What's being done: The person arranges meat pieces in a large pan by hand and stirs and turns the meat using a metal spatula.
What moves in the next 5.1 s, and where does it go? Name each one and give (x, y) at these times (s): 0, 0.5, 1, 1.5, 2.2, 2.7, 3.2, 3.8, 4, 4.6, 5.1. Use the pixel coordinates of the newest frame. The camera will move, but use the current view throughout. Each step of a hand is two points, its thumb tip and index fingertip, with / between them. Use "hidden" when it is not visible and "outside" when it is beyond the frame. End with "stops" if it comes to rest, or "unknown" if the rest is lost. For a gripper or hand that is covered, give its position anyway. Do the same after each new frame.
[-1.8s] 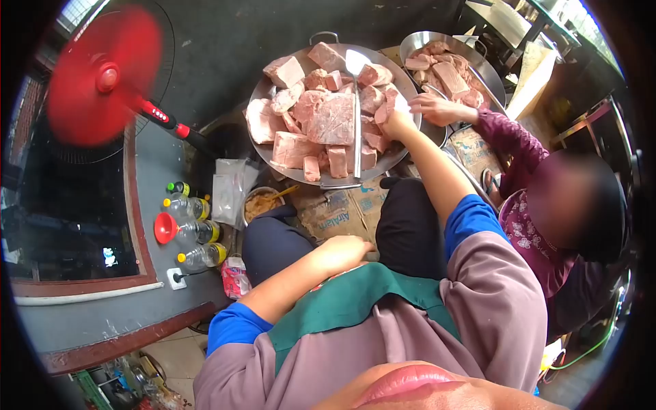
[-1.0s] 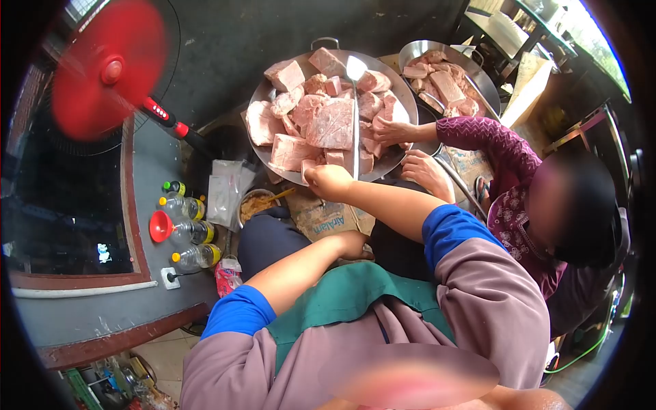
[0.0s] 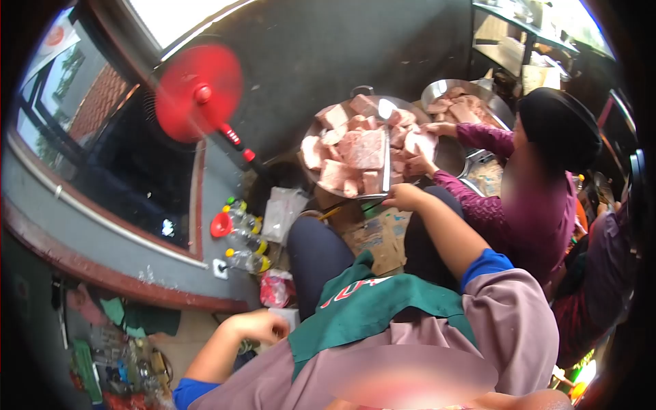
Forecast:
left hand: (279, 343)/(283, 337) outside outside outside outside outside outside (269, 326)/(311, 319) (234, 337)/(267, 325) (214, 311)/(236, 291) (315, 291)/(333, 278)
right hand: (383, 205)/(392, 203) (382, 227)/(388, 222) (396, 222)/(400, 218) (394, 220)/(398, 217) (393, 222)/(398, 219) (392, 223)/(396, 218) (393, 224)/(397, 219) (384, 227)/(385, 220) (387, 225)/(391, 224) (397, 228)/(401, 226) (421, 239)/(420, 231)

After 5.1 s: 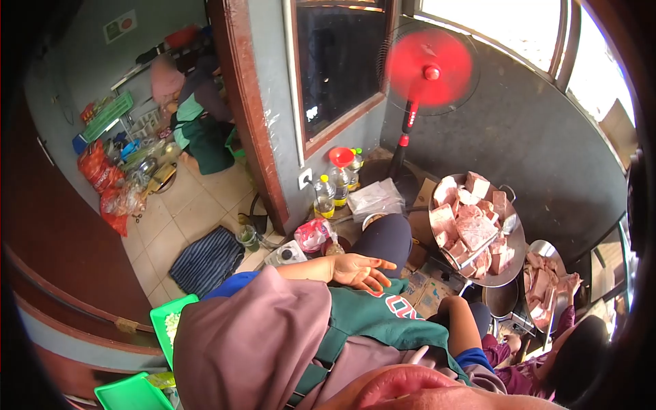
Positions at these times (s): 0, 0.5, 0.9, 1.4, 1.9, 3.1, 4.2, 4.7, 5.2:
long metal spatula: (488, 243) (488, 243) (488, 243) (488, 243) (493, 242) (489, 255) (486, 247) (508, 237) (506, 287)
left hand: (381, 261)/(396, 268) (394, 244)/(410, 250) (402, 221)/(418, 233) (407, 224)/(423, 234) unknown
right hand: (439, 316)/(443, 312) (436, 318)/(439, 309) (455, 281)/(455, 287) (468, 264)/(471, 270) (470, 253)/(469, 257) (462, 287)/(466, 287) (468, 285)/(477, 283) (480, 292)/(489, 289) (528, 326)/(528, 314)

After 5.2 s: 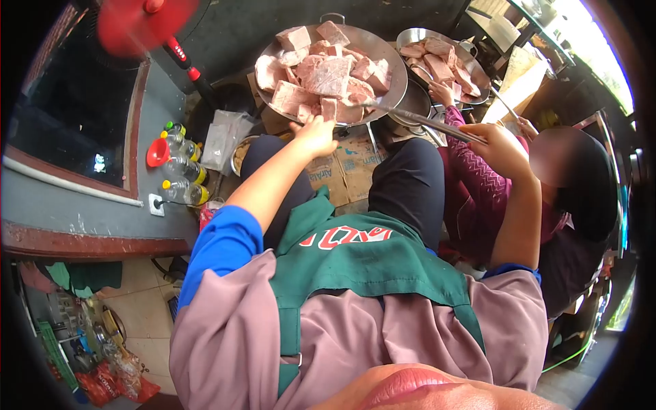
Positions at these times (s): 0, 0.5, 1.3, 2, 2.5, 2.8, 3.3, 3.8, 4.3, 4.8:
long metal spatula: (410, 116) (388, 115) (384, 136) (380, 140) (389, 146) (392, 146) (374, 145) (357, 144) (356, 146) (373, 138)
left hand: (334, 145)/(331, 123) (350, 126)/(341, 124) (321, 165)/(314, 133) (137, 152)/(241, 49) (115, 320)/(180, 350) (196, 397)/outside outside outside outside (327, 370)/(343, 343)
right hand: (474, 145)/(463, 129) (442, 141)/(431, 131) (424, 163)/(423, 160) (424, 167)/(417, 157) (435, 176)/(430, 160) (439, 161)/(439, 152) (417, 135)/(418, 132) (386, 122)/(390, 122) (379, 121)/(382, 121) (386, 118)/(386, 118)

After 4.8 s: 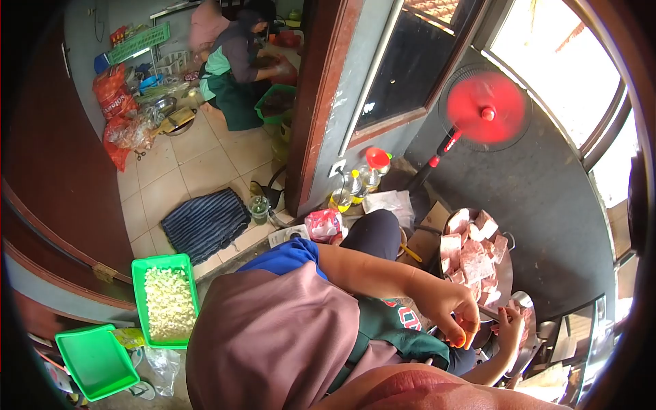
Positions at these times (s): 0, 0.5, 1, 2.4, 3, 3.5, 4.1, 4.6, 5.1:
long metal spatula: (487, 312) (479, 309) (482, 327) (474, 311) (469, 312) (468, 313) (466, 312) (470, 307) (473, 303)
left hand: (457, 348)/(460, 348) (446, 333)/(443, 334) (439, 311)/(439, 309) (446, 297)/(455, 290) (449, 297)/(454, 291) (447, 299)/(452, 292) (446, 298)/(451, 293) (447, 296)/(452, 291) (448, 292)/(453, 289)
right hand: (503, 309)/(500, 310) (508, 312)/(506, 313) (496, 343)/(501, 338) (456, 340)/(457, 339) (456, 336)/(460, 335) (457, 335)/(457, 334) (453, 331)/(458, 329) (454, 321)/(460, 321) (457, 312)/(463, 315)

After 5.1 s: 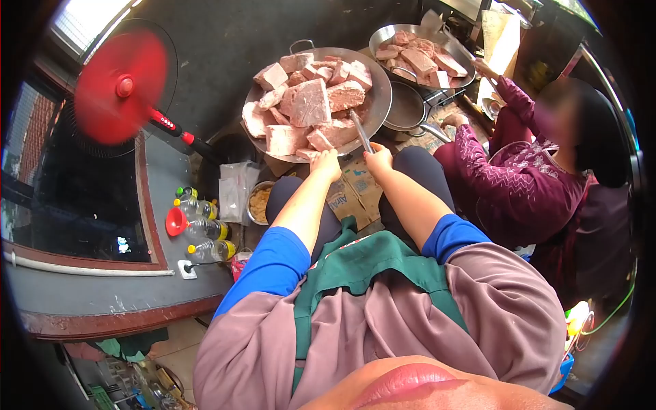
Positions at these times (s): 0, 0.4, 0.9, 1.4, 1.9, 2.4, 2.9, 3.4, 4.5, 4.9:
long metal spatula: (359, 127) (357, 120) (361, 111) (348, 98) (306, 90) (371, 74) (390, 72) (411, 85) (421, 77) (416, 79)
pile of pink meat blocks: (306, 104) (307, 104) (308, 103) (305, 102) (305, 102) (308, 105) (310, 103) (312, 105) (320, 103) (319, 102)
left hand: (333, 165)/(331, 155) (332, 165)/(331, 156) (332, 163)/(332, 154) (342, 160)/(334, 156) (342, 152)/(334, 154) (341, 157)/(332, 156) stops
right hand: (365, 153)/(371, 143) (362, 145)/(369, 136) (371, 126)/(380, 120) (344, 96)/(354, 100) (305, 101)/(308, 91) (359, 66)/(365, 72) (379, 68)/(381, 72) (404, 59)/(408, 69) (445, 40)/(444, 53) (433, 39)/(434, 52)

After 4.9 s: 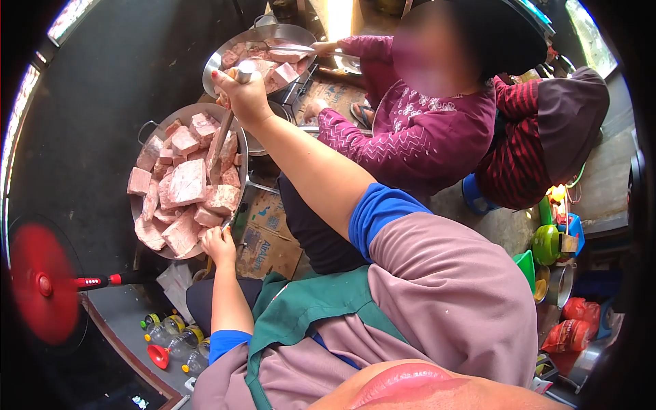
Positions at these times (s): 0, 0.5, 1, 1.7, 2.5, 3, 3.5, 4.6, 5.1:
long metal spatula: (222, 133) (223, 130) (190, 142) (182, 180) (212, 213) (217, 210) (219, 197) (221, 200) (226, 198)
left hand: (228, 229)/(222, 231) (228, 230)/(222, 231) (228, 229)/(223, 231) (256, 254)/(226, 231) (232, 345)/(199, 344) (246, 341)/(212, 334) (289, 322)/(284, 305) (181, 383)/(177, 395) (172, 382)/(165, 401)
right hand: (215, 74)/(223, 88) (216, 72)/(224, 83) (216, 64)/(227, 83) (178, 187)/(189, 182) (245, 239)/(230, 235) (252, 250)/(245, 241) (255, 240)/(244, 225) (258, 241)/(246, 207) (257, 234)/(247, 217)

